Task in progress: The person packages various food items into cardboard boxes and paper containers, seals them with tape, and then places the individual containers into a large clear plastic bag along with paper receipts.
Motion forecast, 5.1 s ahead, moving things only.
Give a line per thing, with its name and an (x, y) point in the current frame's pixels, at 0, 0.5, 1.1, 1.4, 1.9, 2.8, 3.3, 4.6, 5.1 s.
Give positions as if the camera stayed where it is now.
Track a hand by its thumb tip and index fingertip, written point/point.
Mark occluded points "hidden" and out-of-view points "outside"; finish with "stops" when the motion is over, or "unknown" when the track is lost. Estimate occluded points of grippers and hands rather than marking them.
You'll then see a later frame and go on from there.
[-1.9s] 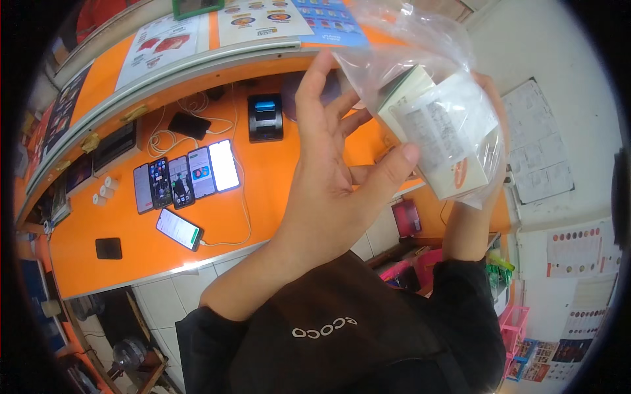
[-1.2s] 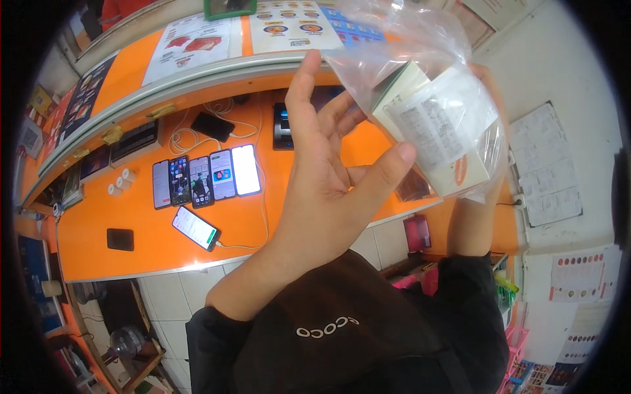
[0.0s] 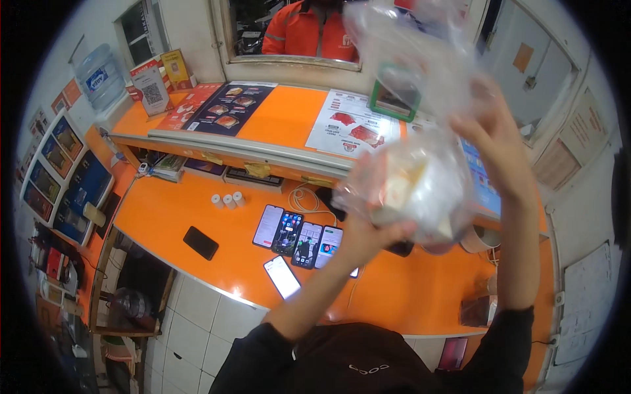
clear plastic bag packed with food boxes: (412, 163) (316, 87) hidden hidden hidden hidden hidden hidden hidden
left hand: (409, 226)/(372, 171) (325, 121)/(301, 103) (330, 125)/(319, 106) (370, 215)/(367, 193) outside unknown
right hand: (455, 120)/(462, 81) (323, 60)/(325, 55) outside unknown

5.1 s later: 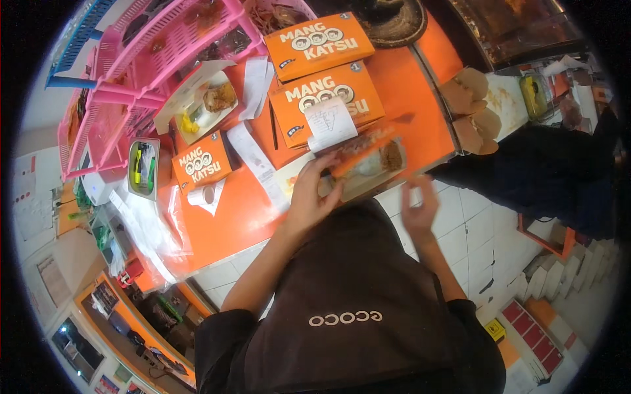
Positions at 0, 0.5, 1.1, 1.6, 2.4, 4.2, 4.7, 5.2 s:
large orange Mang Katsu box: (365, 165) (369, 167) (373, 163) (371, 162) (354, 174) (334, 174) stops
long white paper receipt: (256, 163) (256, 163) (256, 163) (256, 163) (256, 163) (247, 150) (272, 178) (301, 221)
left hand: (342, 187)/(331, 155) (350, 193)/(346, 180) (351, 162)/(339, 154) (339, 156)/(331, 151) (326, 181)/(311, 156) (284, 156)/(258, 138) (261, 183)/(239, 169) (305, 224)/(290, 200)
right hand: (405, 185)/(408, 179) (393, 162)/(401, 150) (403, 159)/(403, 149) (409, 157)/(403, 147) (384, 184)/(392, 156) (381, 202)/(381, 185) (288, 201)/(287, 201) (318, 233)/(321, 220)

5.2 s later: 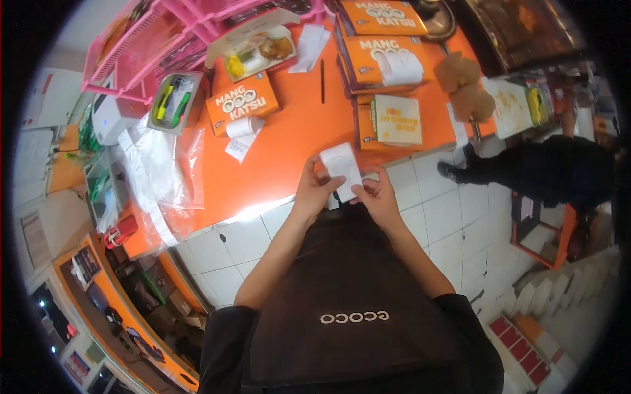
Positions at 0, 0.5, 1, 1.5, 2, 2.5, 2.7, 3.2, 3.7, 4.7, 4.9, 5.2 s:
long white paper receipt: (341, 170) (392, 137) (394, 145) (389, 150) (394, 148) stops
small orange Mang Katsu box: (242, 101) (242, 101) (242, 101) (242, 101) (243, 99) (244, 133) (235, 137) stops
red food box with round white logo: (255, 48) (255, 48) (255, 48) (255, 48) (255, 48) (255, 48) (255, 54) (270, 67) (265, 66) (258, 67) stops
left hand: (341, 178)/(325, 155) (374, 157)/(373, 126) (375, 155)/(372, 124) (378, 158)/(377, 124) (265, 112)/(260, 92) (241, 144)/(237, 124) (225, 116)/(218, 95) (243, 77)/(237, 72) (224, 61)/(232, 63) (238, 89)/(233, 69) stops
right hand: (353, 188)/(357, 176) (389, 156)/(390, 148) (390, 158)/(389, 146) (394, 159)/(394, 145) (403, 168)/(408, 161) (278, 38)/(275, 18) (279, 26)/(268, 16) (285, 56)/(298, 47) (292, 39)/(302, 44) (300, 74)/(296, 56) (300, 62)/(298, 52) (301, 64)/(298, 50)

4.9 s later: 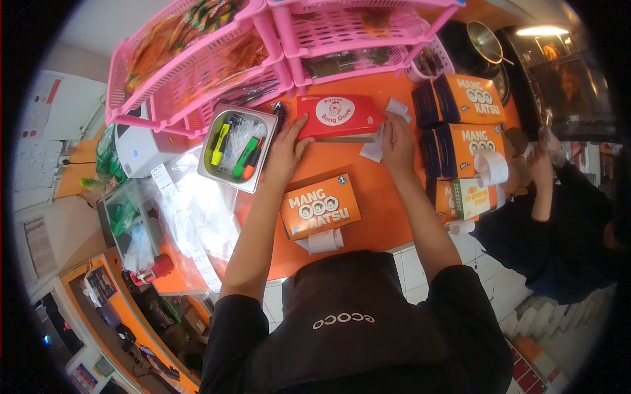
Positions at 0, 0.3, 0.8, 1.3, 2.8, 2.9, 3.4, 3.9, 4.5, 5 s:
folded white paper receipt: (385, 131) (385, 131) (385, 131) (385, 131) (390, 108) (375, 109) (326, 91) (329, 102) (337, 119) (321, 169)
left hand: (314, 139)/(308, 114) (319, 139)/(313, 114) (315, 135)/(308, 111) (312, 137)/(306, 113) (335, 137)/(328, 107) (355, 136)/(346, 105) (338, 121)/(337, 112) (331, 136)/(331, 122) (334, 138)/(322, 121) (480, 297)/(488, 288)
right hand: (387, 124)/(385, 112) (383, 123)/(382, 107) (383, 116)/(378, 99) (379, 129)/(376, 107) (395, 110)/(388, 86) (379, 115)/(368, 86) (349, 125)/(350, 118) (350, 132)/(353, 128) (365, 134)/(365, 126) (453, 242)/(446, 230)

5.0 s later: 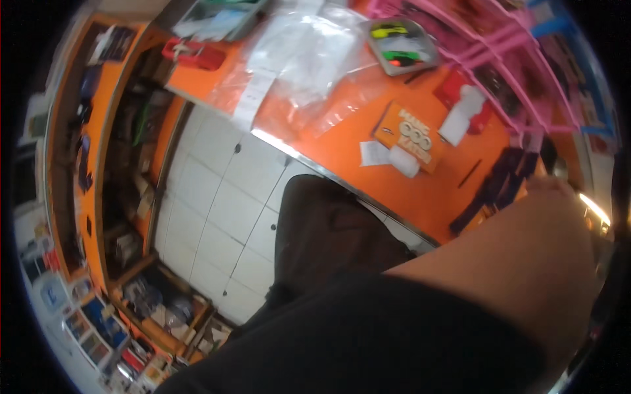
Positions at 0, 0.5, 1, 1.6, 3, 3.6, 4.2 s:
clear plastic bag: hidden hidden (274, 72) (248, 43) outside (292, 90) (303, 91)
left hand: (494, 295)/(506, 289) (481, 336)/(486, 336) (284, 78)/(289, 54) (265, 49)/(277, 67) (240, 45)/(225, 54) (251, 121)/(264, 116) (251, 113)/(257, 96)
right hand: (549, 197)/(553, 184) (404, 142)/(417, 125) (309, 86)/(317, 71) (282, 99)/(276, 84) (330, 70)/(334, 31) (368, 116)/(357, 113) (370, 154)/(373, 126)

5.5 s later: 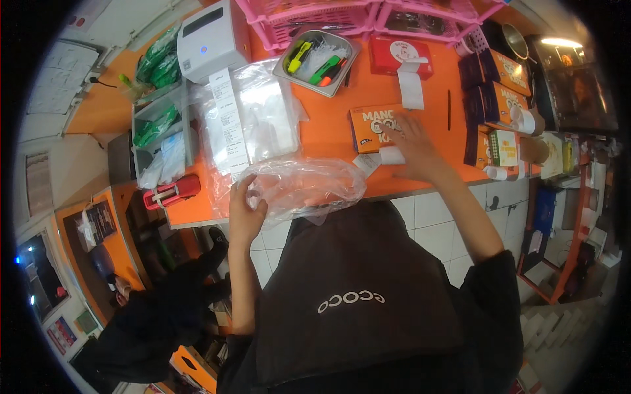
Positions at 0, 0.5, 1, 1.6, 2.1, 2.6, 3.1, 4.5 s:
small orange Mang Katsu box: (380, 128) (372, 120) (297, 198) (335, 159) (325, 152) stops
curled white paper receipt: (384, 158) (376, 147) (343, 211) (345, 174) (347, 174) (337, 181) (325, 185) (254, 206)
clear plastic bag: (304, 187) (281, 184) (352, 143) (334, 158) (321, 144) stops
left hand: (261, 203)/(255, 177) (244, 200)/(235, 173) (323, 170)/(321, 134) (298, 175)/(299, 137) (299, 170)/(299, 142) (329, 183)/(329, 162) (330, 167)/(325, 143) (188, 226)/(186, 206)
right hand: (395, 163)/(391, 132) (389, 145)/(381, 114) (339, 208)/(325, 171) (354, 179)/(341, 148) (364, 174)/(355, 166) (360, 176)/(338, 149) (343, 197)/(350, 127) (349, 151)/(338, 140)

